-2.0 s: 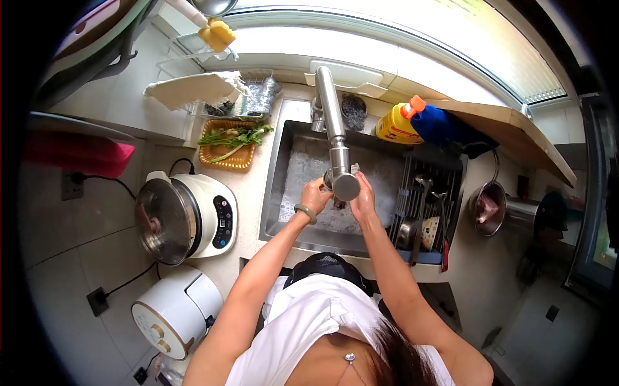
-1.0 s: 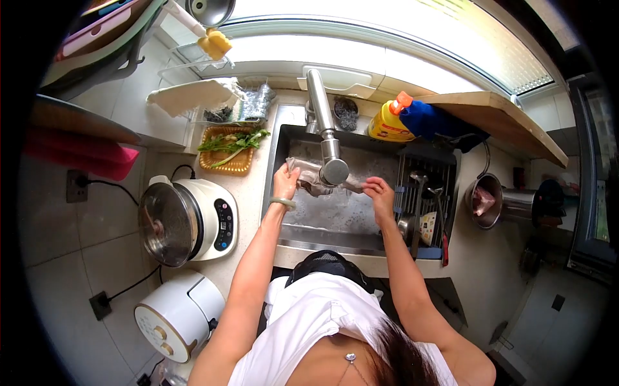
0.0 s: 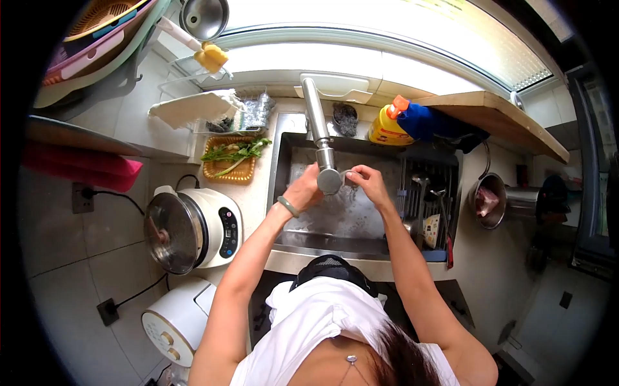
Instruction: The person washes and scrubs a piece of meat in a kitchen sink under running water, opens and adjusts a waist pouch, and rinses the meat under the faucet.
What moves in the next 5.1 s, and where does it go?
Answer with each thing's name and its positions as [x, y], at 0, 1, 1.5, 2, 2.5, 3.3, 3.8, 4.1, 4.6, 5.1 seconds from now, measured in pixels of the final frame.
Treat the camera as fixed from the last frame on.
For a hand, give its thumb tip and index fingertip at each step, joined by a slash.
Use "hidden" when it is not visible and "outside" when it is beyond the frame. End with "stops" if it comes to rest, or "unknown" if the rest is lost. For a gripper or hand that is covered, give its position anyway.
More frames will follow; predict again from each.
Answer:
gray-brown dishcloth: [327, 189] hidden hidden hidden [331, 198] [349, 180] hidden hidden hidden hidden
left hand: [322, 189]/[333, 175] [342, 190]/[335, 184] [345, 204]/[344, 195] [347, 196]/[339, 187] [330, 188]/[330, 189] [322, 183]/[321, 176] [331, 175]/[330, 180] [340, 182]/[340, 171] [337, 172]/[336, 167] [343, 177]/[342, 173]
right hand: [350, 176]/[350, 176] [334, 184]/[328, 180] [344, 181]/[336, 178] [337, 187]/[332, 181] [350, 181]/[351, 164] [364, 181]/[361, 177] [337, 192]/[330, 189] [343, 181]/[332, 178] stops

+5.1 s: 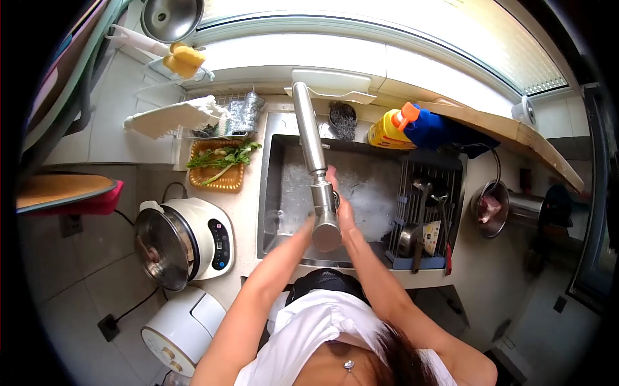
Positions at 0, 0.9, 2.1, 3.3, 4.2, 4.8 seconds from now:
gray-brown dishcloth: hidden hidden [339, 200] [347, 188] [338, 197] [331, 204]
left hand: [340, 190]/[339, 183] [306, 184]/[314, 193] [315, 202]/[313, 197] [312, 194]/[310, 185] [331, 179]/[332, 174] [338, 197]/[342, 192]
right hand: [341, 189]/[329, 183] [328, 190]/[329, 195] [361, 201]/[364, 201] [375, 187]/[371, 186] [337, 195]/[331, 189] [326, 210]/[328, 206]

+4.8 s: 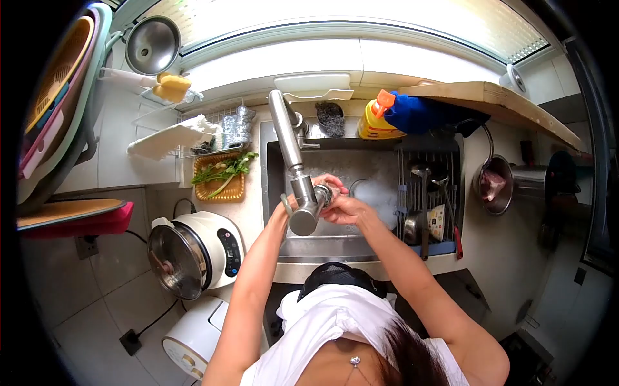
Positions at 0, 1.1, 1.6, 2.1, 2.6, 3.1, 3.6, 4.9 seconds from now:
gray-brown dishcloth: [327, 200] [332, 192] [333, 191] [330, 187] [341, 192] [333, 198] [334, 196] hidden
left hand: [333, 192]/[337, 187] [339, 169]/[346, 177] [335, 165]/[338, 175] [328, 176]/[325, 173] [314, 196]/[312, 186] [329, 200]/[326, 196] [298, 191]/[298, 182] [342, 190]/[337, 184]
right hand: [323, 206]/[324, 202] [318, 207]/[314, 212] [317, 198]/[327, 196] [328, 198]/[335, 179] [348, 193]/[348, 192] [336, 202]/[349, 189] [360, 191]/[356, 192] [339, 182]/[331, 183]

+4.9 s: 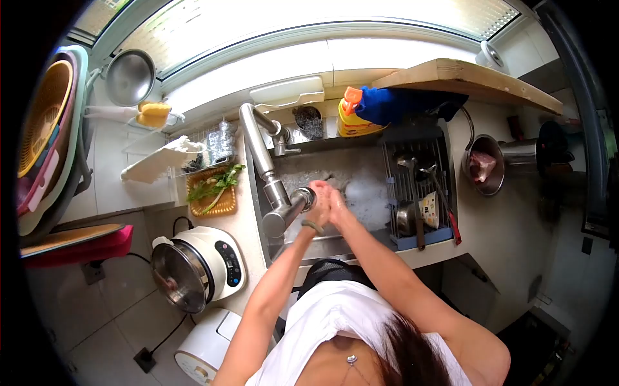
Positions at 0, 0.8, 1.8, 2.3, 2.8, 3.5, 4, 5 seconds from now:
left hand: [327, 190]/[322, 185] [294, 191]/[290, 191] [314, 179]/[311, 173] [320, 179]/[316, 169] [329, 191]/[320, 189] [313, 205]/[307, 195] [306, 200]/[305, 197] [292, 198]/[290, 190]
right hand: [324, 182]/[316, 185] [346, 190]/[348, 190] [325, 181]/[314, 180] [326, 181]/[312, 178] [319, 181]/[309, 185] [342, 173]/[326, 177] [342, 176]/[340, 170] [360, 175]/[357, 169]

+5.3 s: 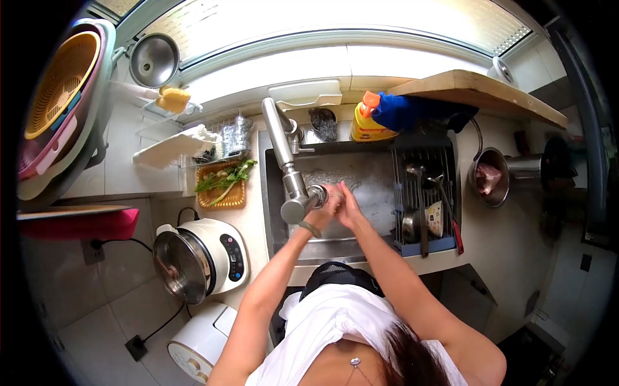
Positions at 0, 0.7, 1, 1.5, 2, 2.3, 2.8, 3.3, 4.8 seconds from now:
gray-brown dishcloth: hidden hidden hidden hidden hidden hidden [335, 198] [330, 202] [337, 186]
left hand: [336, 201]/[334, 196] [328, 180]/[324, 169] [325, 174]/[319, 168] [332, 181]/[327, 170] [336, 192]/[327, 188] [301, 183]/[310, 193] [318, 202]/[315, 197] [323, 204]/[321, 199] [304, 195]/[304, 187]
right hand: [343, 183]/[329, 190] [332, 184]/[323, 180] [332, 183]/[321, 182] [336, 183]/[322, 178] [326, 184]/[318, 189] [321, 191]/[319, 195] [353, 179]/[348, 189] [338, 192]/[336, 189] [350, 183]/[349, 177]

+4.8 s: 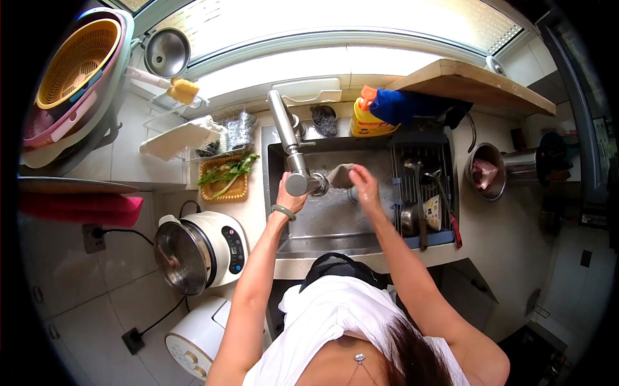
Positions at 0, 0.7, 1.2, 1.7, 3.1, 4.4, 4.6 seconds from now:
gray-brown dishcloth: [337, 178] [332, 184] [329, 188] [333, 189] [326, 200] stops
left hand: [305, 187]/[305, 179] [337, 186]/[333, 181] [317, 194]/[314, 195] [309, 190]/[311, 183] [335, 183]/[329, 183] [333, 197]/[331, 187] [334, 189]/[337, 189]
right hand: [350, 173]/[348, 169] [331, 181]/[324, 178] [332, 196]/[332, 173] [344, 185]/[344, 178] [330, 192]/[324, 187] [320, 204]/[318, 199] [314, 215]/[317, 209]

